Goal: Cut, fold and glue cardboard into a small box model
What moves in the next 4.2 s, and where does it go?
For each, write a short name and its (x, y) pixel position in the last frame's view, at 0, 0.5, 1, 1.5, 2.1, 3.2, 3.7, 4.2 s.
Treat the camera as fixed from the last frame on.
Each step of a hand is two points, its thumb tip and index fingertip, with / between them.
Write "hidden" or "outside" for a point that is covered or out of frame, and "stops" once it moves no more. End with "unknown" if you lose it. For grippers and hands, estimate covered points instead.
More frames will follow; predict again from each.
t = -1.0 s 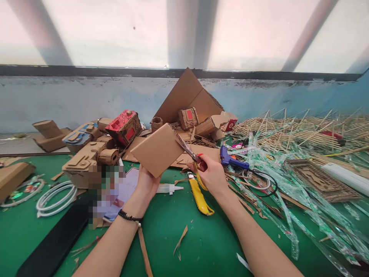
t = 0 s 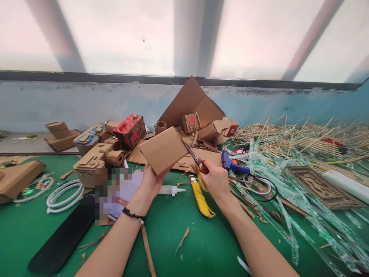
small open cardboard box: (163, 151) (168, 154) (170, 155) (169, 154) (169, 155) (171, 157) (167, 156) (168, 157)
left hand: (161, 156)/(159, 152) (166, 159)/(162, 155) (168, 160)/(164, 156) (166, 157)/(164, 154) (165, 157)/(163, 155) (166, 156)/(165, 155) (160, 151)/(163, 150) (158, 152)/(161, 151)
right hand: (193, 165)/(201, 171) (193, 165)/(199, 166) (194, 163)/(200, 167) (195, 162)/(200, 168) (192, 166)/(199, 164) (195, 162)/(200, 166) (194, 164)/(200, 163) (192, 166)/(198, 166)

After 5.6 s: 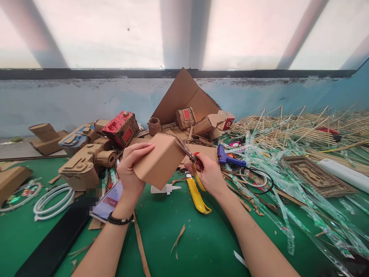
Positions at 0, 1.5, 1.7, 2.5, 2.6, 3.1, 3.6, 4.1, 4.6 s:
left hand: (148, 154)/(153, 148) (142, 153)/(145, 146) (142, 154)/(146, 146) (143, 154)/(146, 147) (143, 154)/(147, 147) (146, 155)/(151, 148) stops

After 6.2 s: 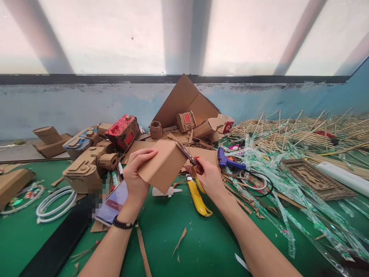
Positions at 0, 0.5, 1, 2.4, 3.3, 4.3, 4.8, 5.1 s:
small open cardboard box: (162, 165) (163, 162) (161, 164) hidden (187, 156) (176, 165) (142, 143) (139, 140)
scissors with red and yellow handles: (193, 162) (196, 160) (192, 162) (182, 171) (208, 156) (205, 162) stops
left hand: (152, 160)/(157, 153) (153, 159)/(156, 152) (150, 156)/(148, 146) unknown
right hand: (185, 165)/(193, 170) (188, 164)/(195, 168) (185, 168)/(191, 167) (181, 173)/(186, 173) (204, 153)/(203, 158) (194, 160)/(191, 162) (202, 163)/(207, 157) (202, 166)/(206, 158)

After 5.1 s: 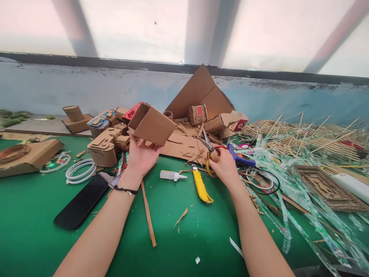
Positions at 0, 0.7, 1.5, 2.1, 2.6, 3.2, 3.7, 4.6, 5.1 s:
small open cardboard box: (152, 125) (135, 120) (158, 131) (198, 153) (198, 145) (154, 127) (146, 124) (156, 135) (164, 143)
scissors with red and yellow handles: (211, 150) (192, 155) (206, 152) (212, 171) stops
long flat cardboard sheet: (179, 146) (179, 146) (179, 146) (179, 146) (179, 146) (179, 146) (179, 146) (222, 54) (185, 154)
left hand: (128, 128)/(149, 130) (144, 128)/(135, 127) (152, 133)/(158, 138) (192, 166)/(183, 141) (181, 152)/(176, 135) (126, 133)/(144, 128) (122, 133)/(141, 129) (132, 131)/(154, 129) (139, 136)/(156, 132)
right hand: (208, 158)/(213, 151) (192, 164)/(192, 157) (216, 155)/(214, 155) (225, 143)/(214, 135) (223, 141)/(203, 142) (217, 148)/(218, 142) (202, 152)/(205, 137) (248, 115)/(246, 117) (232, 144)/(228, 145)

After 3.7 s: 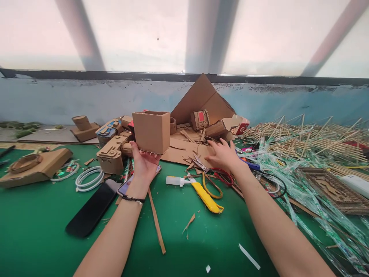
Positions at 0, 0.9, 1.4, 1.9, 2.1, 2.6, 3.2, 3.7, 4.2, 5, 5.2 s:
small open cardboard box: (152, 132) (162, 141) (170, 149) (169, 147) (169, 148) (170, 150) (188, 156) (207, 159) (200, 158) stops
long flat cardboard sheet: (183, 151) (222, 67) (182, 145) stops
blue hot glue gun: (249, 163) (249, 163) (249, 163) (243, 154) (251, 143) (270, 130) (269, 131) (263, 132) (258, 134) (270, 133) (273, 133)
clear plastic wrapper with green print: hidden hidden hidden hidden hidden (241, 132) (233, 130) (227, 129) (227, 133) (233, 129) (233, 129)
left hand: (130, 140)/(147, 136) (140, 139)/(160, 136) (146, 143)/(161, 139) (149, 142)/(164, 141) (150, 143)/(164, 142) (151, 144)/(164, 142) (169, 144)/(175, 150) (195, 139)/(194, 133) (237, 146)/(224, 148) (241, 135)/(239, 139) (240, 133)/(238, 137)
right hand: (206, 156)/(208, 142) (250, 121)/(248, 122) (235, 148)/(231, 149) (244, 161)/(240, 153) (243, 147)/(245, 149) (252, 143)/(252, 145) (250, 140)/(245, 146) (242, 142)/(239, 147) (237, 145)/(234, 149) (241, 143)/(237, 149) (242, 143)/(238, 148)

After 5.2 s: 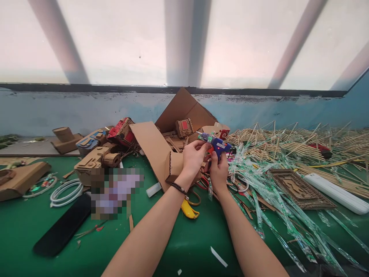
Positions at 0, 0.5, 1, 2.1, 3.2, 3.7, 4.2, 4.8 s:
blue hot glue gun: (218, 145) (221, 145) (217, 144) (223, 144) (222, 147) (214, 152) (215, 155) (215, 155)
clear plastic wrapper with green print: (205, 138) (207, 137) (198, 139) hidden (160, 152) (168, 154) (176, 175) (172, 175)
left hand: (211, 142)/(210, 146) (207, 141)/(205, 144) (200, 140)/(194, 139) unknown
right hand: (213, 151)/(212, 155) (216, 150)/(214, 155) (213, 151)/(212, 156) (219, 148)/(216, 153) (218, 155)/(225, 146) (223, 155)/(219, 148) (183, 168)/(178, 159) (181, 170)/(178, 169)

